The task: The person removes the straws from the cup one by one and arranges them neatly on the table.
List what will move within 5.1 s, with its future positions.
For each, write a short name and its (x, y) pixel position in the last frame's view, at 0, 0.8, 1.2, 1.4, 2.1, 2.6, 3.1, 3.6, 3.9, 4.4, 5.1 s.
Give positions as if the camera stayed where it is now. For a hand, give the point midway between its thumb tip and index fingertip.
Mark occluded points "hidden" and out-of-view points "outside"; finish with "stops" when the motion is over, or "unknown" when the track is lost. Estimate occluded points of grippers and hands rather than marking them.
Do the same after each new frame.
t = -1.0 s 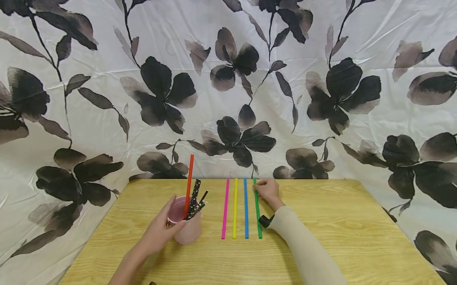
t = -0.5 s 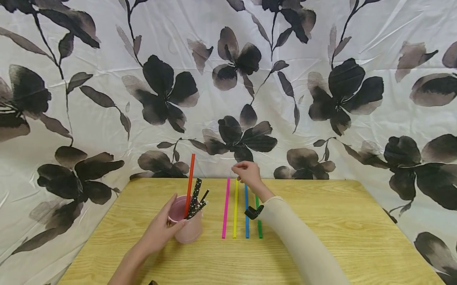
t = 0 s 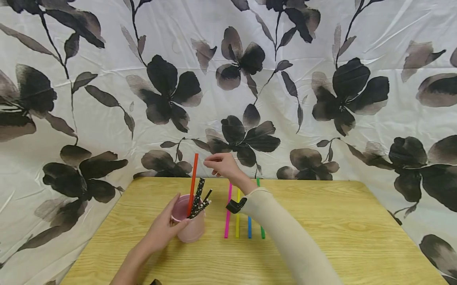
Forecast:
red straw: (193, 185) (191, 185) (192, 183) (197, 178) (249, 153) (268, 175) (268, 186) (272, 199) (273, 205) (271, 208) (270, 208)
right hand: (199, 161) (186, 169) (187, 165) (193, 159) (247, 127) (262, 147) (258, 163) (261, 177) (261, 182) (259, 187) (258, 187)

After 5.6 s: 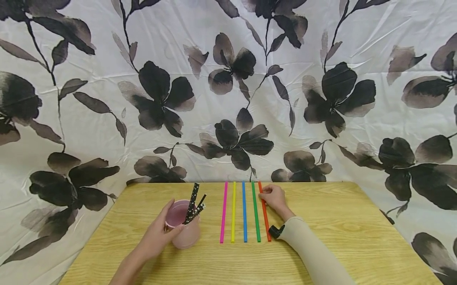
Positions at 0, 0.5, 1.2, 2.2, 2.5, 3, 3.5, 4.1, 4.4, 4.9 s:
thin plain black straw: (197, 208) (197, 208) (197, 208) (197, 208) (197, 208) (198, 208) (240, 170) (272, 171) (278, 178) (278, 191)
right hand: (253, 191) (253, 192) (254, 191) (200, 198) (195, 201) (197, 198) (245, 148) (271, 150) (271, 158) (267, 172)

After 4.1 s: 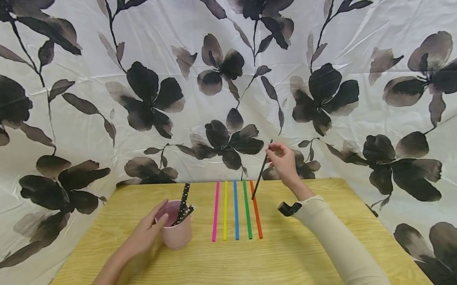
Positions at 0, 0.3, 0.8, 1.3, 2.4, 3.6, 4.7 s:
thin plain black straw: (262, 169) (268, 177) (269, 189) (266, 193) (262, 195) stops
right hand: (260, 149) (261, 157) (258, 171) (255, 177) (251, 183) (252, 185) (251, 177)

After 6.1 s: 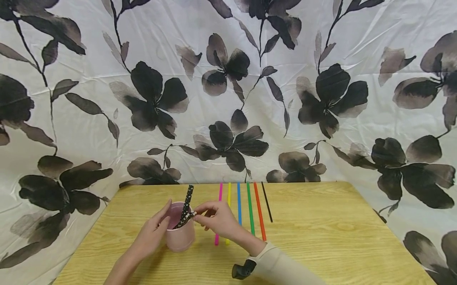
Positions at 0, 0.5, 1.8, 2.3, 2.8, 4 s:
black and white striped straw: (186, 220) (192, 215) (266, 194) (276, 188) (278, 192) (275, 200)
right hand: (188, 214) (194, 207) (255, 162) (261, 166) (264, 171) (263, 186)

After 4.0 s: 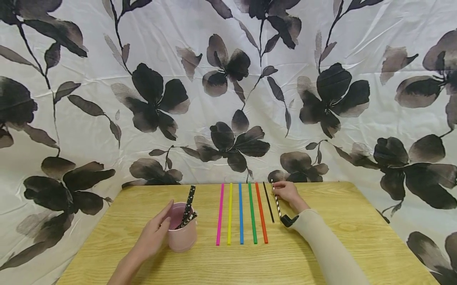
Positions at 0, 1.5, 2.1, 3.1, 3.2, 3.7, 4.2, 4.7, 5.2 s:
right hand: (265, 186) (264, 189) (265, 189) (229, 181) (219, 183) (189, 188) (185, 192) (181, 200) (187, 196)

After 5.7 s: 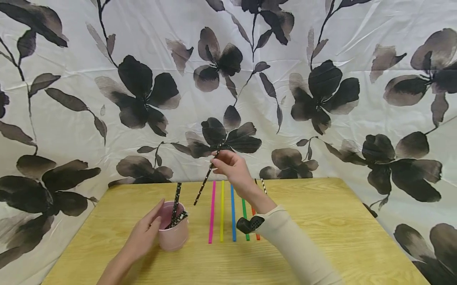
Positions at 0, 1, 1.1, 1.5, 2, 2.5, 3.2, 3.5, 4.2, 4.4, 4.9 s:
black speckled straw: (208, 175) (271, 175) (272, 176) (274, 184) (275, 192) (276, 200) stops
right hand: (207, 158) (260, 161) (261, 163) (262, 171) (263, 179) (264, 185) (263, 187) (263, 188) (263, 187) (263, 187) (255, 166)

